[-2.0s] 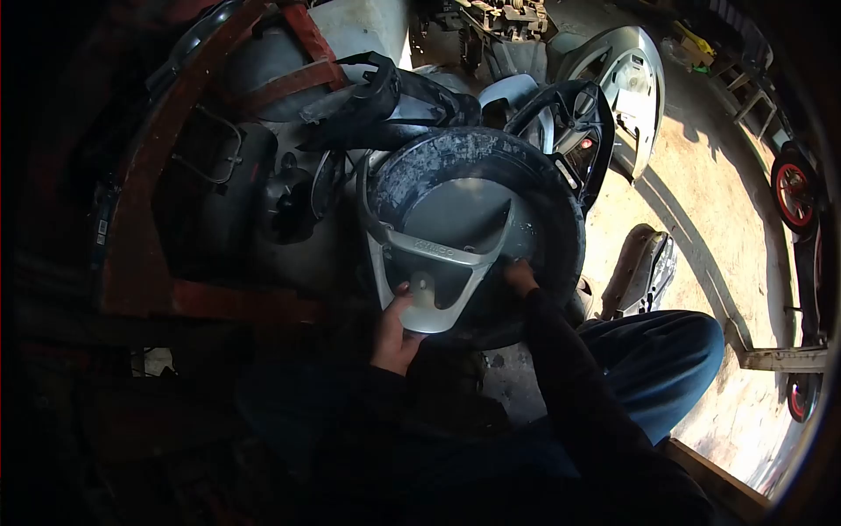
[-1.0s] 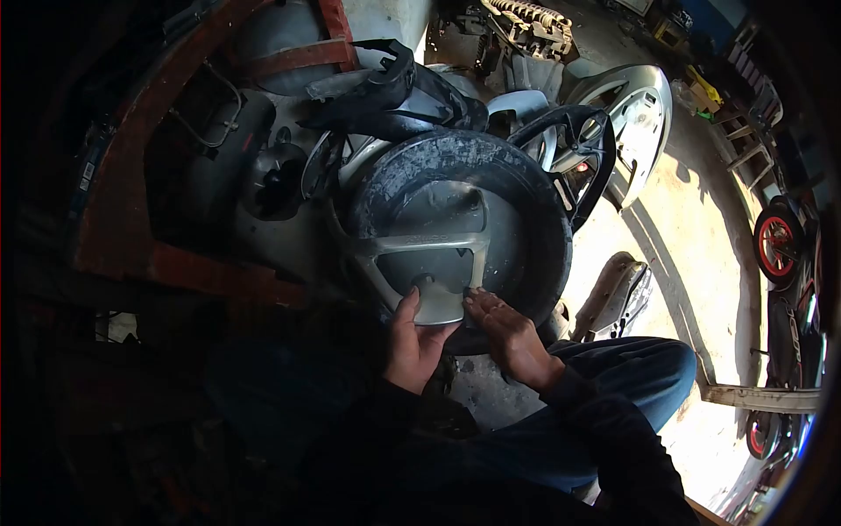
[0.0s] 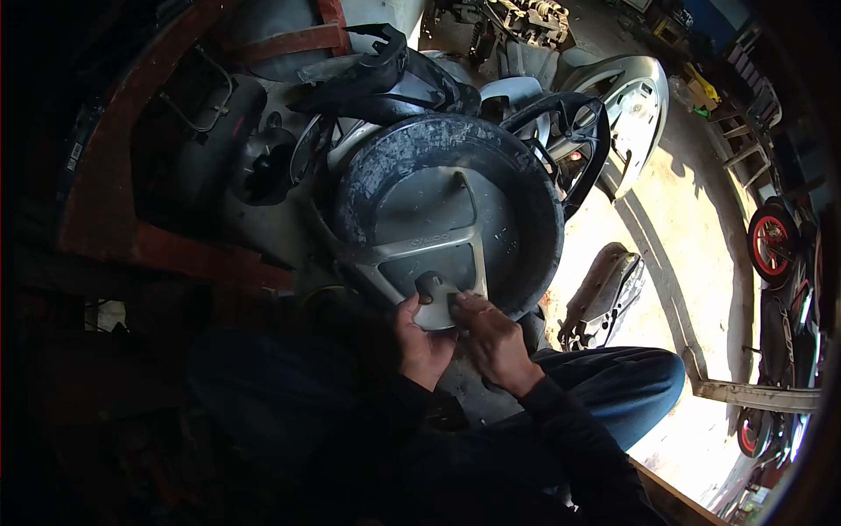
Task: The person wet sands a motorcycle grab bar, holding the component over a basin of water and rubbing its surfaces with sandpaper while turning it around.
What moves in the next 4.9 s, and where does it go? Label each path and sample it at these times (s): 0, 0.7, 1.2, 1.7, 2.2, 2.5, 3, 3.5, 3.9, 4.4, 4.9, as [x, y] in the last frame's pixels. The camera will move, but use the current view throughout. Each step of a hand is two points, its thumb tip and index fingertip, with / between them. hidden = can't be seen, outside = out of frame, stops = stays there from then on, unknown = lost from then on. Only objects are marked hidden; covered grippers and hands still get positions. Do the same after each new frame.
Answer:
silver motorcycle grab bar: [417, 245] [419, 241] [420, 238] [421, 240] [417, 239] [416, 242] [420, 240] [416, 240] [410, 238] [411, 238] [411, 226]
small dark piece of sandpaper: [453, 301] [469, 290] [477, 278] [480, 278] [483, 273] [458, 284] [448, 288] [445, 286] [461, 309] [461, 303] [466, 296]
left hand: [410, 295]/[427, 296] [412, 289]/[426, 294] [420, 291]/[432, 292] [418, 290]/[433, 289] [418, 289]/[430, 290] [421, 292]/[435, 290] [402, 291]/[435, 289] [409, 287]/[429, 267] [396, 284]/[423, 266] [392, 283]/[428, 264] [390, 275]/[429, 254]
right hand: [468, 334]/[460, 307] [490, 321]/[470, 300] [492, 307]/[480, 283] [491, 311]/[481, 285] [499, 304]/[486, 283] [476, 314]/[463, 293] [461, 320]/[448, 297] [462, 323]/[450, 297] [478, 340]/[463, 317] [476, 335]/[465, 313] [484, 331]/[474, 305]

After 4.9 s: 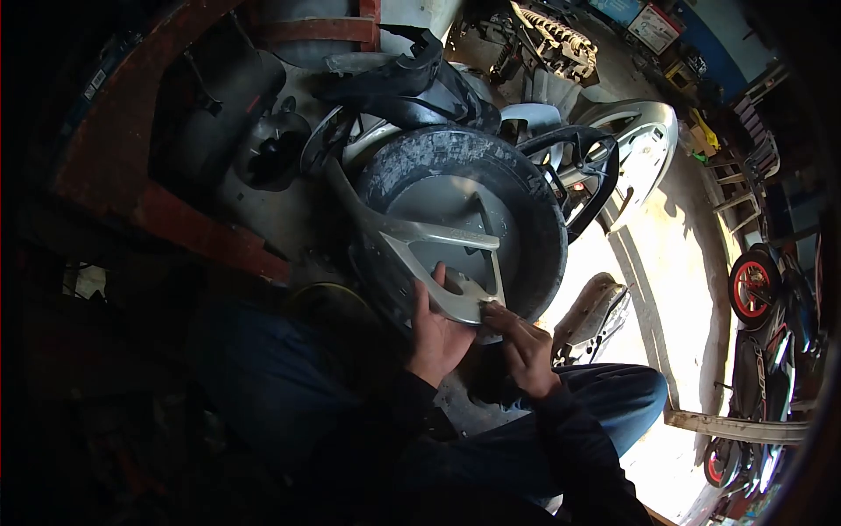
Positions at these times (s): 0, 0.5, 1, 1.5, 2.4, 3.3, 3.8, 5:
silver motorcycle grab bar: [436, 233] [442, 228] [443, 222] [449, 229] [453, 230] [445, 232] [440, 247] [439, 269]
small dark piece of sandpaper: [484, 308] [482, 303] [479, 307] [491, 303] [471, 306] [490, 294] [436, 284] [441, 293]
left hand: [411, 279]/[448, 262] [425, 272]/[463, 259] [422, 270]/[461, 265] [428, 272]/[462, 261] [422, 277]/[447, 259] [410, 274]/[449, 264] [428, 321]/[444, 298] [427, 345]/[435, 337]
right hand: [497, 343]/[491, 318] [497, 339]/[488, 313] [488, 339]/[480, 312] [504, 335]/[496, 308] [481, 349]/[472, 318] [499, 323]/[491, 297] [454, 320]/[444, 296] [441, 317]/[433, 304]

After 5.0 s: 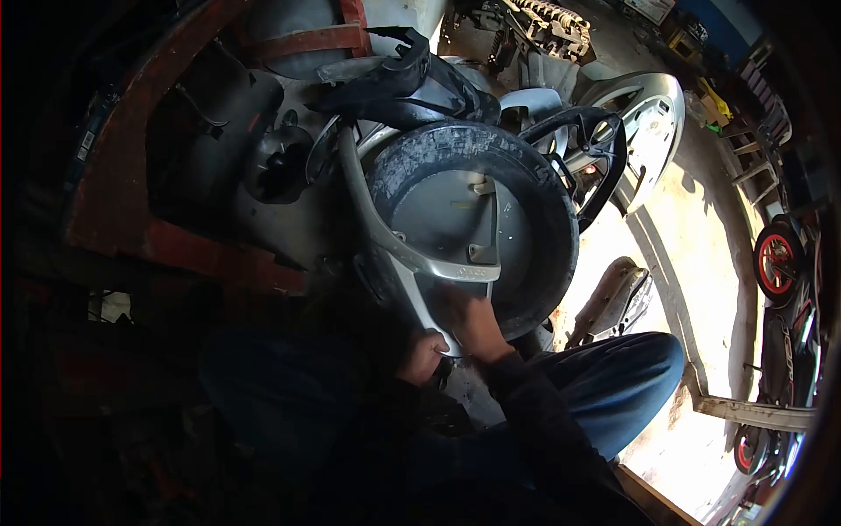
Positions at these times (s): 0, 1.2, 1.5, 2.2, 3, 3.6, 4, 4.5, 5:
small dark piece of sandpaper: [447, 295] [432, 299] [428, 300] [437, 318] [436, 303] [437, 306] [435, 305] [445, 305] [439, 321]
left hand: [437, 347]/[445, 338] [432, 350]/[431, 349] [424, 354]/[427, 344] [433, 343]/[427, 351] [434, 348]/[430, 354] [439, 350]/[432, 357] [437, 349]/[430, 356] [435, 345]/[421, 308] [442, 349]/[430, 357]
right hand: [448, 318]/[440, 305] [421, 319]/[424, 304] [428, 324]/[424, 308] [438, 344]/[433, 323] [436, 328]/[438, 321] [432, 317]/[431, 310] [429, 338]/[425, 322] [443, 321]/[439, 311] [437, 349]/[434, 327]

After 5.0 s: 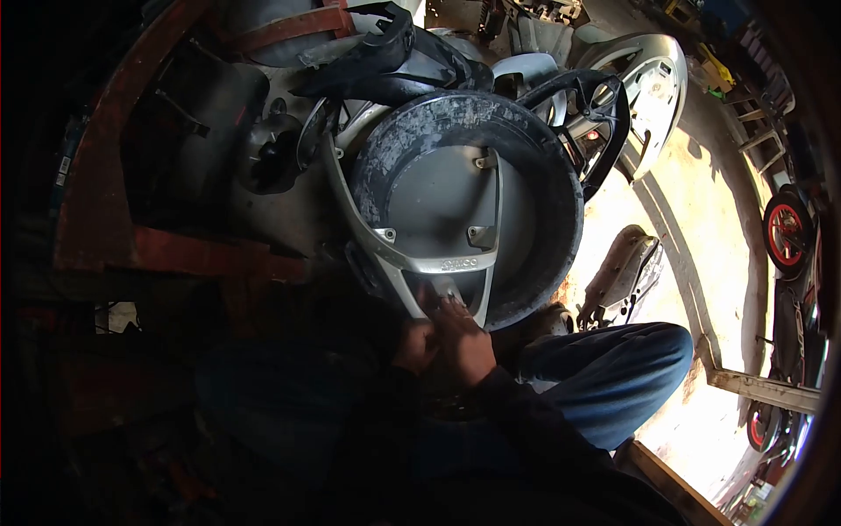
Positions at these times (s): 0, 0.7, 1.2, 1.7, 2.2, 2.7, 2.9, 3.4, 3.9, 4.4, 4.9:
small dark piece of sandpaper: [442, 301] [433, 293] [445, 287] [452, 288] [433, 289] [441, 283] [450, 288] [426, 290] [449, 320] [448, 316] [444, 285]
left hand: [446, 330]/[435, 340] [443, 327]/[438, 336] [442, 330]/[436, 341] [437, 325]/[434, 293] [444, 321]/[444, 329] [435, 335]/[431, 308] [438, 330]/[424, 286] [440, 326]/[434, 334] [437, 330]/[428, 293] [430, 329]/[427, 287] [429, 332]/[424, 291]
right hand: [441, 331]/[436, 308] [437, 327]/[429, 305] [438, 301]/[440, 293] [449, 305]/[447, 290] [442, 326]/[430, 302] [436, 294]/[434, 280] [448, 303]/[441, 288] [428, 307]/[421, 296] [455, 340]/[448, 320] [443, 340]/[442, 317] [442, 309]/[447, 287]

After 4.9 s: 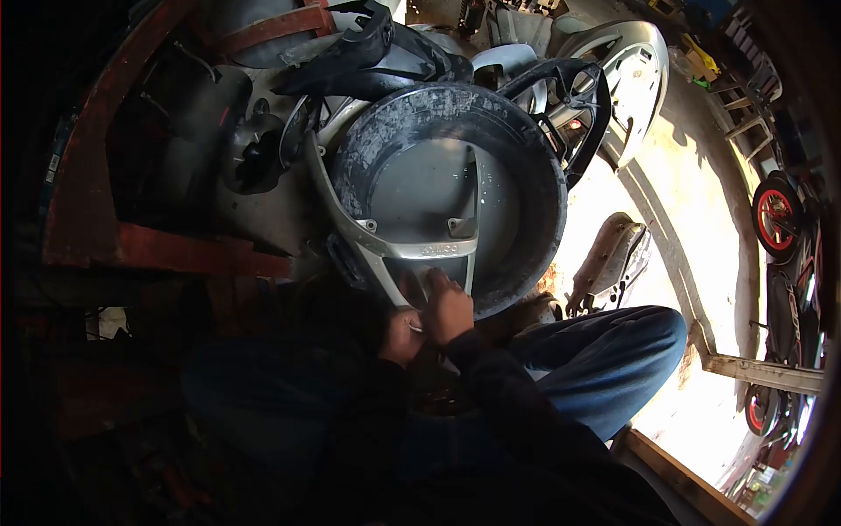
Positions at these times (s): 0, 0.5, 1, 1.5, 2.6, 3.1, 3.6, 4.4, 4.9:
silver motorcycle grab bar: [423, 250] [423, 250] [423, 249] [425, 251] [420, 247] [420, 236] [423, 224] [425, 236] [420, 240]
small dark piece of sandpaper: [427, 275] [433, 300] [417, 270] [424, 280] [419, 281] [457, 294] [468, 290] [439, 291] [419, 267]
left hand: [415, 325]/[409, 283] [414, 318]/[409, 280] [425, 317]/[423, 286] [432, 321]/[420, 327] [410, 311]/[419, 297] [402, 278]/[421, 265] [398, 263]/[431, 256] [383, 279]/[430, 264] [375, 283]/[420, 263]
right hand: [426, 299]/[430, 277] [430, 324]/[426, 302] [417, 291]/[417, 275] [431, 301]/[424, 281] [421, 309]/[422, 277] [460, 320]/[455, 294] [483, 314]/[473, 288] [445, 312]/[436, 289] [423, 281]/[422, 275]

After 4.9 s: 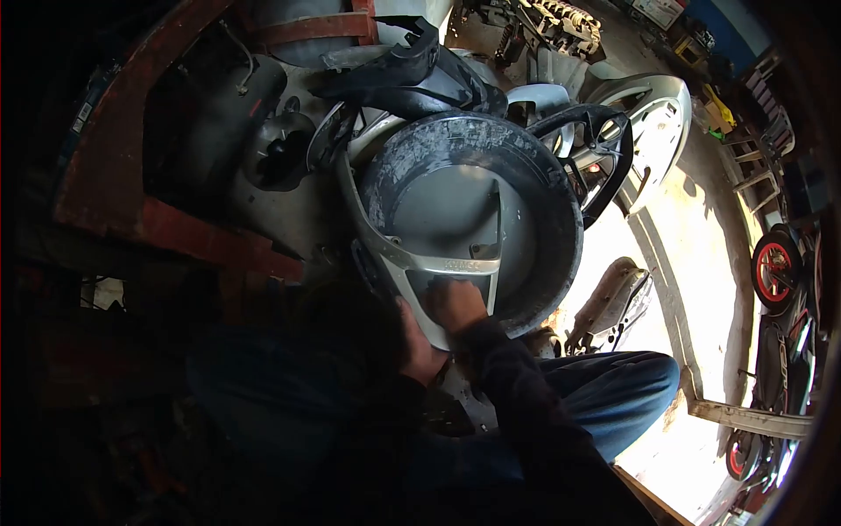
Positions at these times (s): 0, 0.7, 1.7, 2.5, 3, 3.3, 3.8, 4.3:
silver motorcycle grab bar: [444, 264] [445, 267] [444, 261] [460, 260] [483, 256] [493, 256] [503, 256] [494, 243]
small dark piece of sandpaper: [438, 289] [446, 291] [484, 283] [485, 279] [493, 235] [490, 235] [513, 241] [503, 271]
left hand: [395, 300]/[440, 286] [430, 306]/[445, 303] [452, 300]/[448, 268] [460, 301]/[462, 262] [468, 297]/[470, 266] [472, 294]/[471, 262] [479, 290]/[481, 254] [464, 278]/[464, 242]
right hand: [440, 303]/[438, 297] [444, 298]/[441, 291] [486, 296]/[486, 276] [487, 280]/[483, 257] [488, 275]/[493, 238] [481, 276]/[494, 232] [490, 273]/[501, 232] [477, 280]/[499, 228]

